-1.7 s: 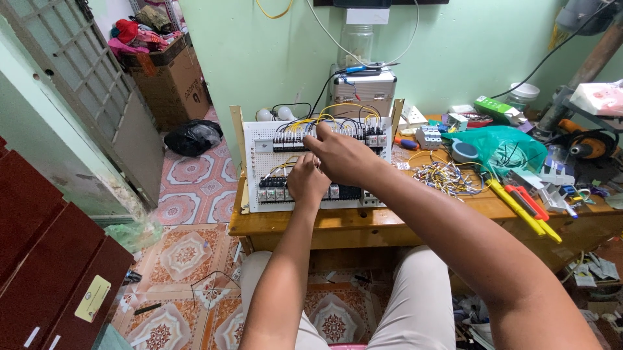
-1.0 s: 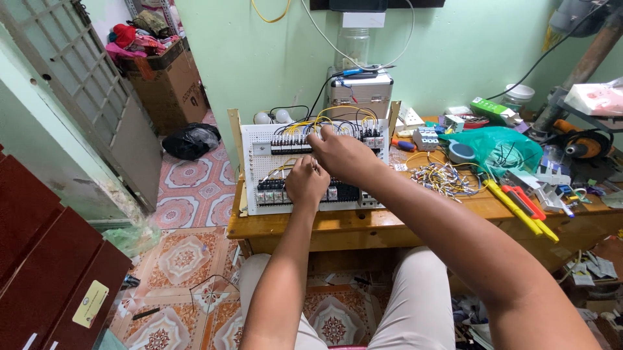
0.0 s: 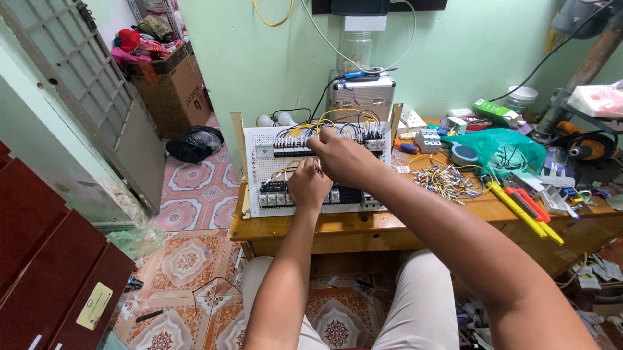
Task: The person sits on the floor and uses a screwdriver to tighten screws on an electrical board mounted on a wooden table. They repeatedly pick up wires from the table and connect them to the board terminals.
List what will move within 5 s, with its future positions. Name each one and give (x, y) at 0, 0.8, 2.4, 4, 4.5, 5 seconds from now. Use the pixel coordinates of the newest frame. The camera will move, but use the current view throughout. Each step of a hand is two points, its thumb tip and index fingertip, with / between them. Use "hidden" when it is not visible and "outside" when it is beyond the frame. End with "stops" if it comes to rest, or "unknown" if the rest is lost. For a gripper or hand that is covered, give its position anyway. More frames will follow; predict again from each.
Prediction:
short yellow wire with white ferrules: hidden hidden hidden hidden (425, 166) (284, 175)
left hand: (320, 171)/(318, 172) (319, 170)/(316, 171) (323, 170)/(319, 167) (456, 180)/(462, 179) (427, 172)/(433, 154) (319, 165)/(321, 166)
right hand: (323, 158)/(317, 151) (328, 158)/(327, 156) (324, 156)/(327, 162) unknown

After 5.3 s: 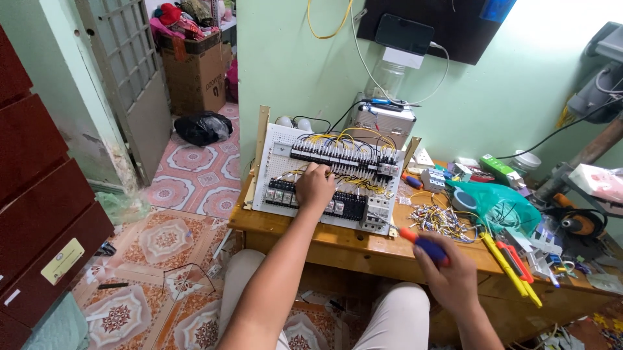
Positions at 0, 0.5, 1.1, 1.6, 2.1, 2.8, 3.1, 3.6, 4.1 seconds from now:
orange and blue screwdriver: (413, 238) (354, 166) (342, 162) hidden hidden hidden hidden hidden hidden
right hand: (415, 252)/(420, 236) (352, 169)/(359, 160) (341, 165)/(346, 155) (329, 166)/(339, 168) (342, 169)/(336, 159) (334, 173)/(333, 163) (339, 174)/(334, 165) (345, 172)/(345, 171) (343, 167)/(341, 160)

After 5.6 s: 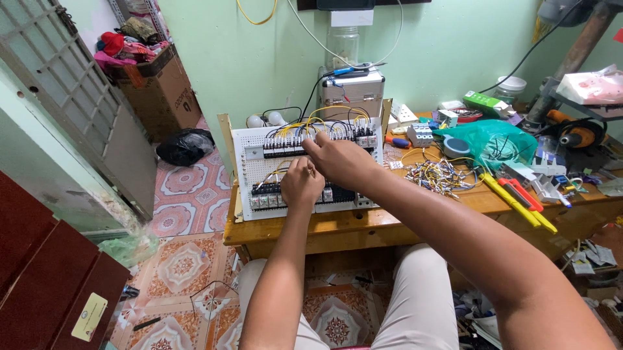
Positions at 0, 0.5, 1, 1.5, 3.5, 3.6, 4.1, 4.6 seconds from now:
orange and blue screwdriver: hidden hidden hidden hidden (500, 306) (498, 297) (397, 183) (328, 160)
short black wire with white ferrules: hidden hidden hidden hidden (421, 172) (400, 163) (274, 179) (273, 180)
left hand: (312, 172)/(312, 174) (314, 172)/(314, 172) (314, 172)/(313, 173) (314, 170)/(312, 173) (422, 176)/(427, 168) (403, 167)/(406, 160) (312, 163)/(311, 163) (315, 165)/(313, 166)
right hand: (319, 160)/(312, 151) (314, 160)/(309, 150) (319, 154)/(318, 154) (314, 164)/(323, 161) (503, 299)/(505, 296) (503, 294)/(505, 290) (400, 194)/(405, 183) (326, 165)/(328, 154)

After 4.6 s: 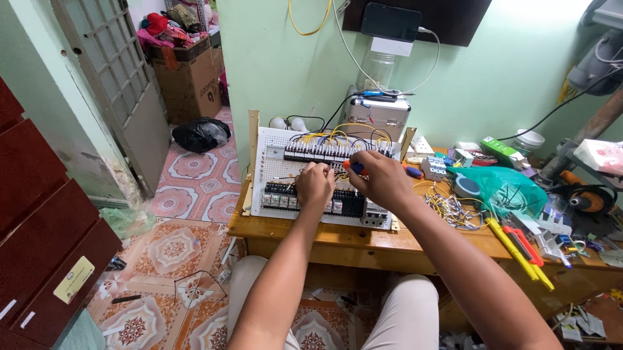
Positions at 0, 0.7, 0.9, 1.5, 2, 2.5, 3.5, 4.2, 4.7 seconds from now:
right hand: (348, 170)/(351, 162) (335, 172)/(339, 164) (324, 164)/(335, 158) (334, 170)/(324, 160) (333, 174)/(327, 165) (334, 168)/(332, 159) (337, 167)/(333, 154) (334, 170)/(331, 158) (339, 171)/(335, 168)

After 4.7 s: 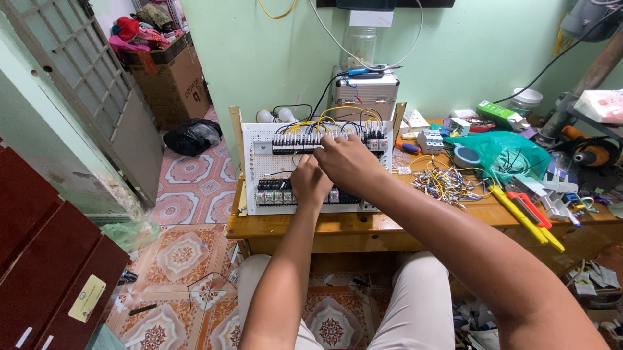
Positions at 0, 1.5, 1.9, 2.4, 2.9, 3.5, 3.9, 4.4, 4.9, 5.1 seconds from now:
orange and blue screwdriver: hidden (499, 308) (510, 313) (428, 200) (340, 154) (329, 157) (324, 160) hidden hidden hidden
short black wire with white ferrules: hidden (454, 182) (432, 180) (319, 162) (319, 163) (318, 164) (318, 163) hidden hidden hidden
left hand: (330, 166)/(325, 169) (438, 185)/(440, 192) (428, 181)/(430, 173) (319, 161)/(320, 165) (325, 166)/(324, 166) (323, 164)/(322, 166) stops
right hand: (329, 161)/(324, 158) (514, 308)/(507, 312) (511, 306)/(510, 306) (432, 209)/(438, 202) (343, 159)/(342, 155) (335, 156)/(330, 153) (331, 157)/(325, 156) (316, 151)/(329, 152) (322, 155)/(317, 149) (319, 159)/(313, 152)

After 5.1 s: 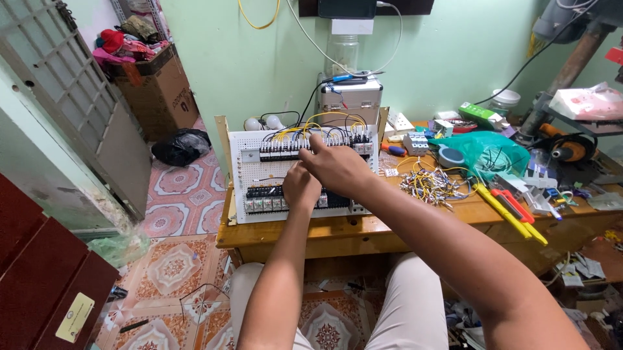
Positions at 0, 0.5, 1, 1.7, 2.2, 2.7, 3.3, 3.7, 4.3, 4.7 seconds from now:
left hand: (312, 169)/(313, 167) (315, 170)/(314, 168) (316, 171)/(315, 169) (316, 170)/(316, 174) (319, 177)/(318, 182) (321, 178)/(318, 181) (320, 176)/(319, 179) (374, 207)/(370, 214) (390, 205)/(385, 212) (361, 200)/(358, 204)
right hand: (310, 163)/(304, 157) (313, 162)/(303, 154) (311, 162)/(301, 156) (313, 165)/(306, 157) (315, 164)/(315, 155) (315, 163)/(322, 154) (314, 161)/(319, 152) (314, 160)/(308, 151) (308, 163)/(315, 158) (317, 163)/(321, 152)

